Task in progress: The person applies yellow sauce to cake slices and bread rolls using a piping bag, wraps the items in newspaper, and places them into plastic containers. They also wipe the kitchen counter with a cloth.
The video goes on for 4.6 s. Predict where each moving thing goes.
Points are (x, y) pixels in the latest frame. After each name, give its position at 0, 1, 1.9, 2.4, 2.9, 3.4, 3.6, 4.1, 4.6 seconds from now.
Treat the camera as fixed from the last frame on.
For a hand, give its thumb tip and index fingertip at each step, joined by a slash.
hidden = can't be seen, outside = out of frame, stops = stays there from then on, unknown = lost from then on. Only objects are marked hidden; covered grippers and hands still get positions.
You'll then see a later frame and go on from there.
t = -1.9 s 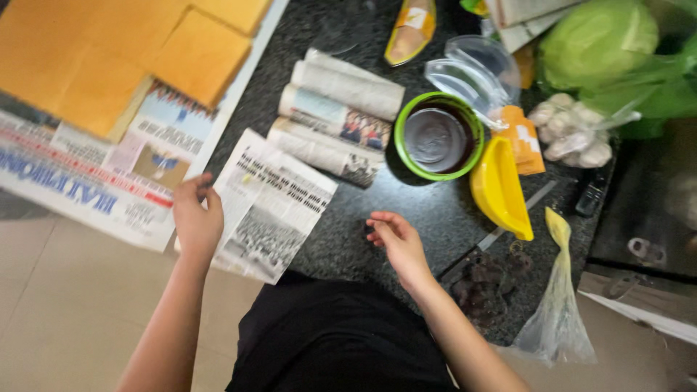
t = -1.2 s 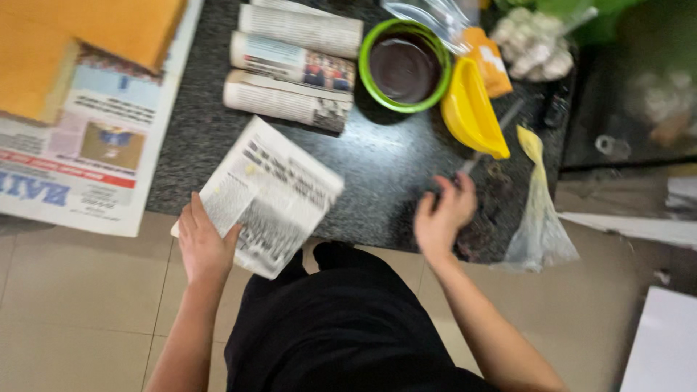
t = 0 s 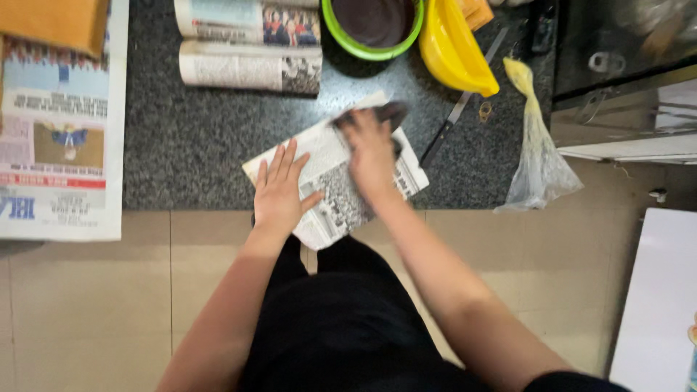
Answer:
folded newspaper sheet with bold headline: (332, 174) (329, 179) (331, 178) (332, 177) (316, 182) (316, 182) (316, 182) (331, 189) (287, 205)
dark cloth: (376, 118) (328, 145) (374, 145) (421, 107) (365, 182) (375, 172) (430, 175) (424, 210) (358, 125)
left hand: (321, 196)/(304, 153) (316, 201)/(300, 158) (318, 200)/(299, 159) (319, 200)/(299, 158) (256, 159)/(290, 139) (377, 215)/(343, 168) (386, 221)/(384, 182) (334, 227)/(365, 198) (303, 235)/(315, 201)
right hand: (360, 142)/(344, 125) (336, 156)/(331, 142) (348, 171)/(351, 168) (425, 118)/(420, 100) (393, 172)/(390, 158) (410, 167)/(399, 162) (473, 165)/(465, 157) (460, 202)/(456, 193) (359, 142)/(356, 127)

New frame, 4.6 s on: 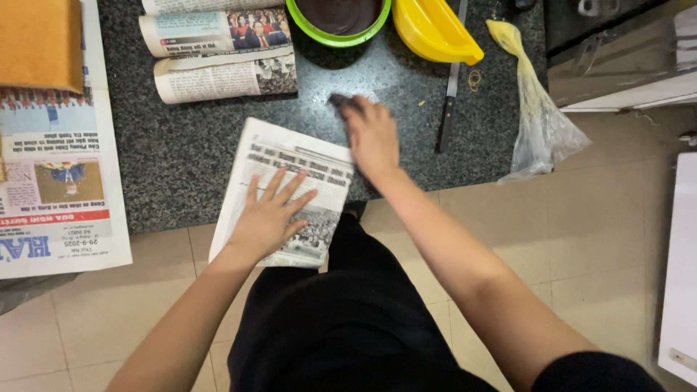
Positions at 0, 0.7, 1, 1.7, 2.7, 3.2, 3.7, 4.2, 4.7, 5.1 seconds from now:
folded newspaper sheet with bold headline: (285, 196) (268, 178) (276, 176) (275, 177) (259, 174) (237, 189) (231, 195) (258, 186) (241, 192) (232, 182)
dark cloth: (348, 107) (411, 87) (428, 139) (348, 131) (442, 138) (418, 155) stops
newspaper cake wrapper: (212, 3) (212, 3) (212, 3) (212, 3) (212, 3) (212, 3) (212, 3) (212, 3) (198, 1) (219, 3)
left hand: (307, 224)/(315, 189) (294, 183)/(263, 159) (277, 161)/(251, 162) (320, 186)/(305, 147) (300, 184)/(288, 141) (263, 200)/(279, 169) (268, 225)/(288, 197) (291, 215)/(311, 192) (280, 219)/(293, 199) (274, 206)/(285, 185)
right hand: (351, 124)/(345, 108) (408, 91)/(412, 80) (426, 125)/(431, 111) (341, 142)/(335, 123) (433, 137)/(451, 113) (331, 172)/(327, 152) (283, 106)/(263, 52) (282, 103)/(256, 61) (260, 21)/outside (274, 34)/outside

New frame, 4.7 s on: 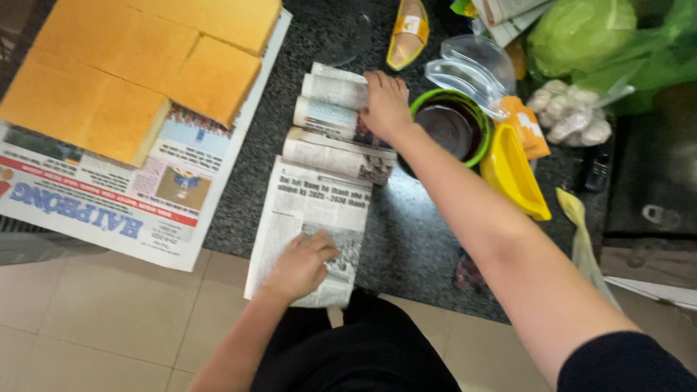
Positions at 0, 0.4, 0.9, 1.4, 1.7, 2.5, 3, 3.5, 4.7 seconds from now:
folded newspaper sheet with bold headline: (311, 231) (314, 227) (313, 223) (324, 252) (320, 253) (288, 167) stops
newspaper cake wrapper: (340, 87) (349, 93) (349, 81) (320, 187) (317, 189) (314, 195) (314, 243) (319, 249) (320, 245)
left hand: (320, 266)/(338, 253) (321, 254)/(336, 238) (323, 252)/(335, 234) (297, 267)/(305, 253) (295, 267)/(299, 251) (321, 203)/(321, 214) (298, 239)/(314, 232) (256, 277)/(254, 262) (307, 313)/(312, 299)
right hand: (365, 110)/(366, 72) (370, 122)/(368, 85) (371, 113)/(371, 75) (335, 226)/(329, 186) (339, 219)/(328, 185) (334, 181)/(320, 165) (315, 243)/(311, 235) (317, 306)/(310, 290) (364, 327)/(352, 300)

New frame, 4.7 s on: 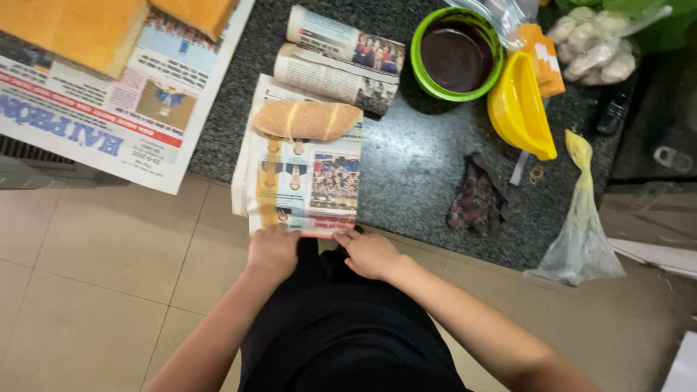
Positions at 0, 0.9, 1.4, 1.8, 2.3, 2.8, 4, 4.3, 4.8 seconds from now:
dark cloth: (477, 196) (477, 196) (477, 196) (507, 196) (515, 183) stops
cake roll with yellow stripes: (307, 120) (307, 120) (307, 120) (307, 120) (307, 120) (312, 119) (314, 125) (319, 133) (316, 109)
yellow banana-shaped container: (521, 106) (546, 108) (540, 112) (555, 107) (474, 175) (423, 168) stops
left hand: (291, 245)/(297, 234) (391, 226)/(396, 212) (450, 230)/(466, 199) (494, 216)/(491, 193) (396, 212)/(405, 193) (300, 152)/(292, 102) (290, 139)/(299, 105) (296, 154)/(302, 111) (286, 118)/(303, 89)
right hand: (346, 261)/(336, 236) (525, 132)/(529, 133) (515, 139)/(518, 133) (521, 136)/(528, 130) (447, 199)/(446, 193) (371, 166)/(374, 139) (328, 147)/(327, 103) (336, 160)/(337, 116) (334, 135)/(339, 97)

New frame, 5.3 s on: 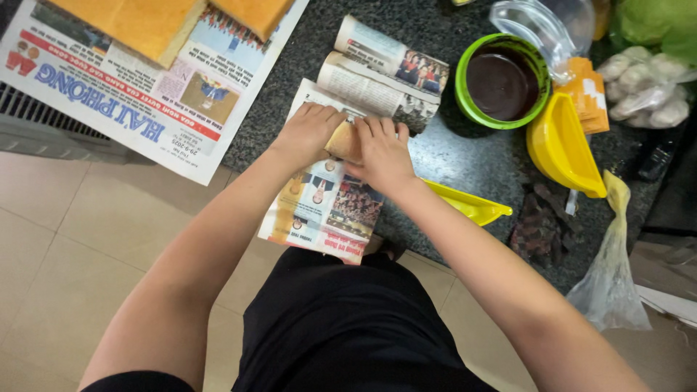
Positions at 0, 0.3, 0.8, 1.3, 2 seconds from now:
newspaper cake wrapper: (325, 205) (325, 205) (337, 202) (336, 189) (347, 189)
cake roll with yellow stripes: (344, 139) (340, 137) (341, 132) (409, 146) (456, 213)
left hand: (325, 155)/(347, 116) (317, 161)/(326, 141) (324, 203)/(331, 179) (320, 204)/(331, 177) (394, 206)/(415, 161)
right hand: (348, 171)/(358, 120) (346, 167)/(353, 118) (350, 155)/(359, 120) (412, 168)/(411, 147) (452, 238)/(471, 201)

